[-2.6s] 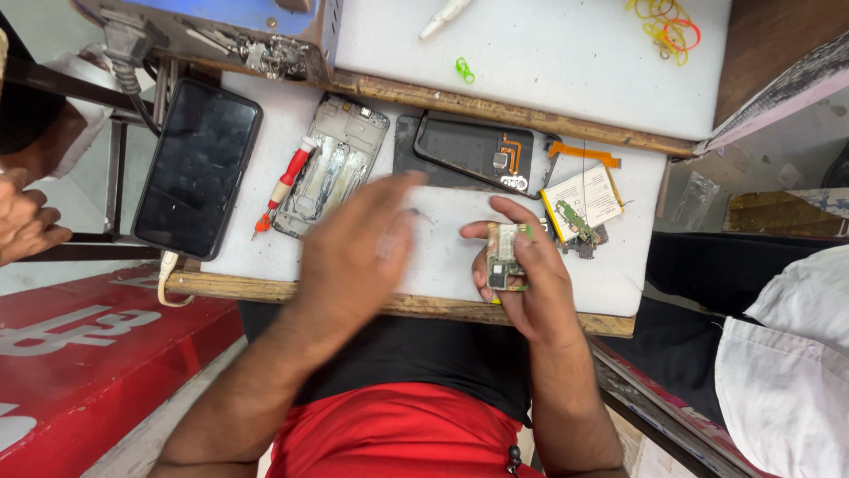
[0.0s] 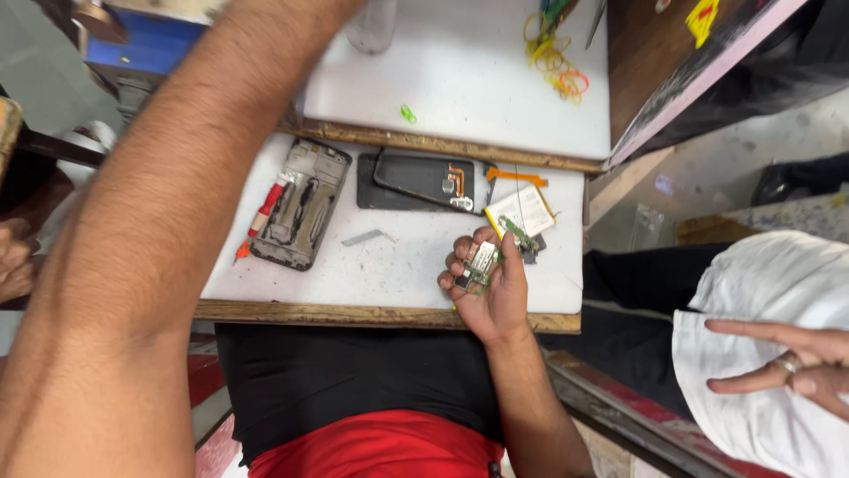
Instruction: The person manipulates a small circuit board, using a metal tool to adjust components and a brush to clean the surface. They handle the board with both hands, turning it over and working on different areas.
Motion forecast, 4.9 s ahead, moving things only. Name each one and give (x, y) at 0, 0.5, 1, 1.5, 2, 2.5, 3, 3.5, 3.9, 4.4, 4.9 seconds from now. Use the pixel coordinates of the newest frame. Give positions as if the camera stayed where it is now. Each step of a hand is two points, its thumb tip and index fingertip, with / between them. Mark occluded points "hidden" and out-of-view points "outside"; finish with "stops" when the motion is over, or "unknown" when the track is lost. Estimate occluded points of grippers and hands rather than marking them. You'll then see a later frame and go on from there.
small green circuit board: (479, 266) (499, 269) (511, 263) (513, 264) (511, 264) (521, 262) (526, 264) (508, 259) (493, 264) (490, 267) (510, 273)
white-handled brush: hidden (408, 213) (437, 377) (474, 295) (470, 291) (469, 290) (473, 286) (458, 286) (457, 272) (447, 280) (434, 319)
right hand: (512, 238)/(483, 248) (525, 243)/(511, 246) (554, 235)/(533, 231) (550, 243)/(532, 231) (549, 242)/(534, 229) (562, 237)/(551, 220) (558, 235)/(548, 217) (536, 228)/(522, 214) (529, 236)/(512, 215) (529, 234)/(509, 214) (545, 239)/(528, 215)

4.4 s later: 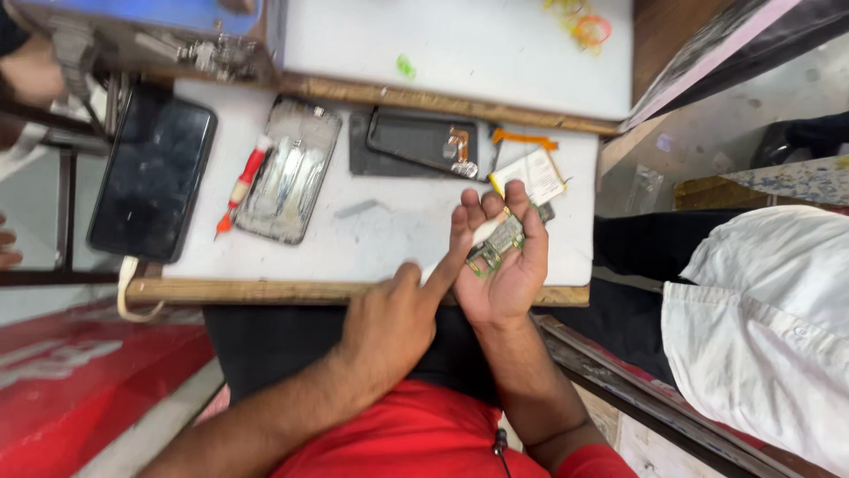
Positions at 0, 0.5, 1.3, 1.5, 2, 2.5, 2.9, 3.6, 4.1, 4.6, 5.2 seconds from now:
small green circuit board: (495, 246) (516, 252) (505, 250) (503, 251) (502, 245) (508, 253) (519, 247) (495, 252) (465, 263) (437, 249) (417, 259)
white-handled brush: (448, 260) (436, 302) (443, 266) (442, 263) (452, 276) (443, 282) (426, 297) (266, 197) stops
left hand: (421, 307)/(462, 249) (411, 333)/(449, 271) (430, 299)/(477, 265) (430, 303)/(470, 273) (414, 305)/(461, 266) (415, 313)/(454, 264) (407, 318)/(443, 269) (331, 242)/(321, 203) (431, 286)/(432, 259) (397, 253)/(409, 263) (390, 251)/(393, 244)
right hand: (537, 211)/(516, 189) (554, 216)/(537, 191) (551, 216)/(533, 168) (550, 216)/(531, 167) (546, 212)/(529, 166) (552, 221)/(538, 184) (563, 213)/(545, 186) (539, 216)/(528, 176) (513, 230)/(469, 208) (480, 251)/(446, 216) (444, 274)/(446, 239)

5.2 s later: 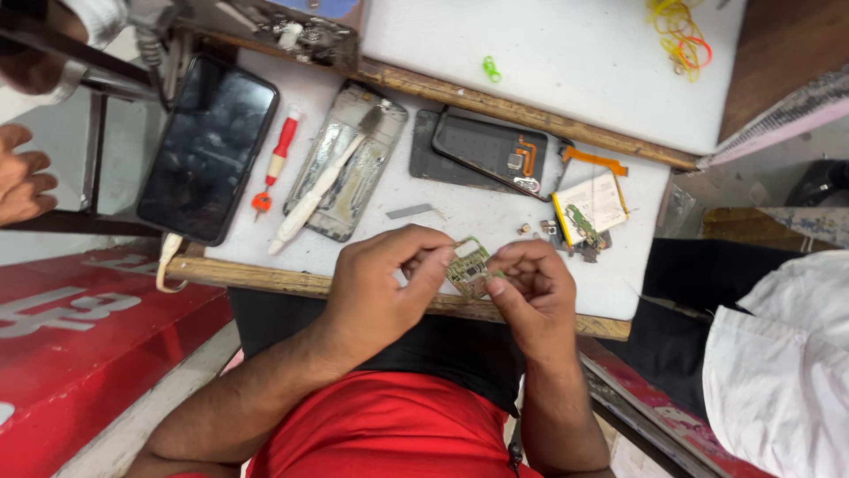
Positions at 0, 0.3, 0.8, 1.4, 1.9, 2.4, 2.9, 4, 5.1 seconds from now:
small green circuit board: (471, 268) (508, 260) (539, 241) (542, 240) (543, 248) (538, 250) (538, 255) (519, 249) (534, 225)
thin flat metal blade tool: (410, 211) (410, 211) (415, 208) (451, 234) (488, 258) (496, 262) (505, 267) (484, 272) (496, 253)
left hand: (450, 260)/(453, 251) (437, 245)/(436, 221) (401, 221)/(394, 193) (437, 245)/(446, 225) (473, 267)/(489, 245) (482, 272)/(497, 249) (490, 280)/(504, 254) (477, 278)/(475, 271) (486, 263)/(491, 244)
right hand: (494, 286)/(499, 248) (500, 273)/(508, 251) (533, 251)/(551, 215) (544, 251)/(545, 215) (535, 250)/(550, 230) (535, 255)/(547, 218) (538, 258)/(552, 230) (542, 246)/(541, 224) (544, 247)/(536, 215)

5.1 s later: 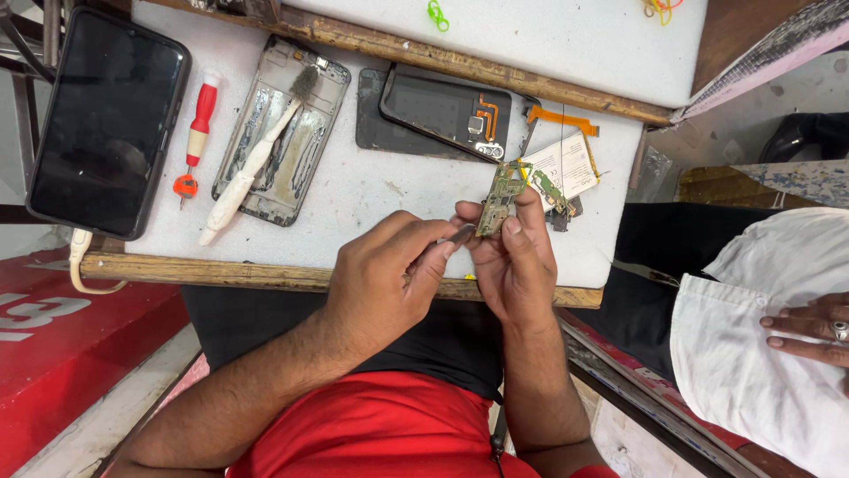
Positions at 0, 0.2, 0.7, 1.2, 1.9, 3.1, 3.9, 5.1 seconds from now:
small green circuit board: (501, 200) (498, 204) (497, 205) (500, 214) (499, 213) (500, 218) (501, 227) (505, 217)
thin flat metal blade tool: (459, 235) (459, 236) (457, 234) (475, 243) (466, 239) (458, 240) (457, 250) (466, 244)
left hand: (447, 247)/(451, 226) (451, 251)/(457, 225) (452, 246)/(457, 220) (468, 263)/(467, 239) (460, 255)/(461, 227) (454, 252)/(452, 233) (450, 259)/(449, 246) (463, 261)/(460, 231)
right hand: (512, 225)/(504, 189) (508, 227)/(504, 188) (506, 231)/(506, 197) (506, 229)/(498, 204) (500, 229)/(506, 206) (492, 237)/(500, 217) (499, 241)/(492, 221) (498, 232)/(509, 184)

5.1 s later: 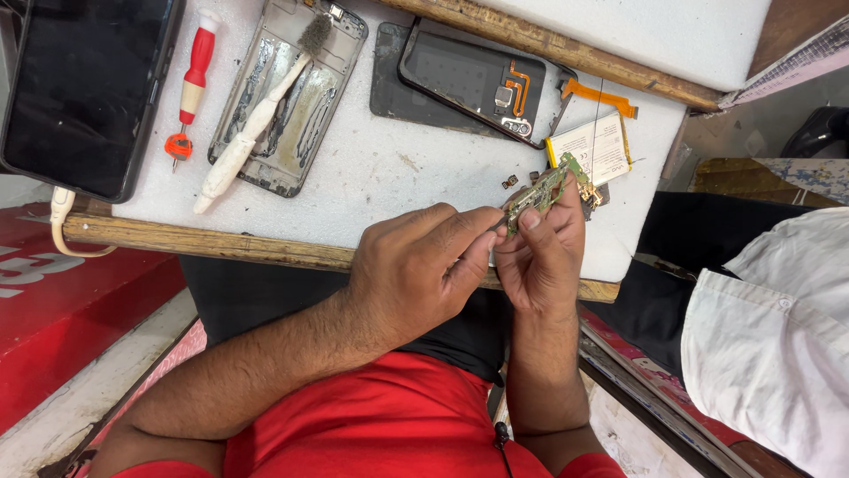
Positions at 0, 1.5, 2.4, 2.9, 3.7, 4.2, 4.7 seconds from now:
small green circuit board: (536, 198) (536, 206) (522, 200) (517, 197) (521, 203) (518, 202) (515, 197)
thin flat metal blade tool: (497, 223) (487, 216) (494, 206) (490, 201) (464, 216) (492, 207) (486, 206)
left hand: (492, 241)/(492, 209) (473, 228)/(478, 206) (464, 221)/(485, 196) (460, 220)/(482, 195) (473, 242)/(474, 218) (461, 227)/(486, 202) (469, 210)/(480, 198)
right hand: (528, 213)/(543, 162) (515, 220)/(542, 198) (509, 219)/(520, 187) (506, 217)/(515, 188) (518, 221)/(522, 186) (514, 221)/(517, 191) (505, 219)/(511, 191)

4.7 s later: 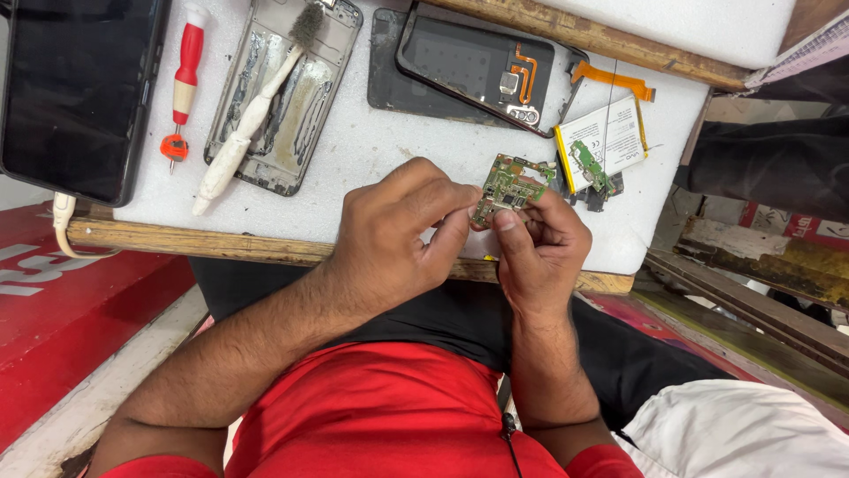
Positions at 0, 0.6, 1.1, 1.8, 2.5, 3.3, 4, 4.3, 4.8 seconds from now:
small green circuit board: (512, 190) (513, 191) (514, 195) (520, 195) (525, 203) (519, 186) (527, 180) (524, 185) (527, 193)
thin flat metal blade tool: (478, 200) (479, 205) (481, 210) (476, 209) (484, 247) (477, 211) (478, 203) (478, 203) (485, 209)
left hand: (461, 205)/(471, 193) (464, 206)/(472, 195) (466, 216)/(479, 200) (469, 218)/(469, 200) (466, 248)/(478, 230) (454, 235)/(465, 214) (476, 213)/(468, 196) (474, 215)/(467, 201) (479, 218)/(474, 213)
right hand: (502, 213)/(508, 183) (502, 214)/(512, 183) (503, 214)/(509, 190) (515, 217)/(514, 186) (530, 220)/(529, 166) (535, 207)/(540, 158) (516, 205)/(578, 150) (512, 208)/(574, 169) (542, 210)/(575, 176)

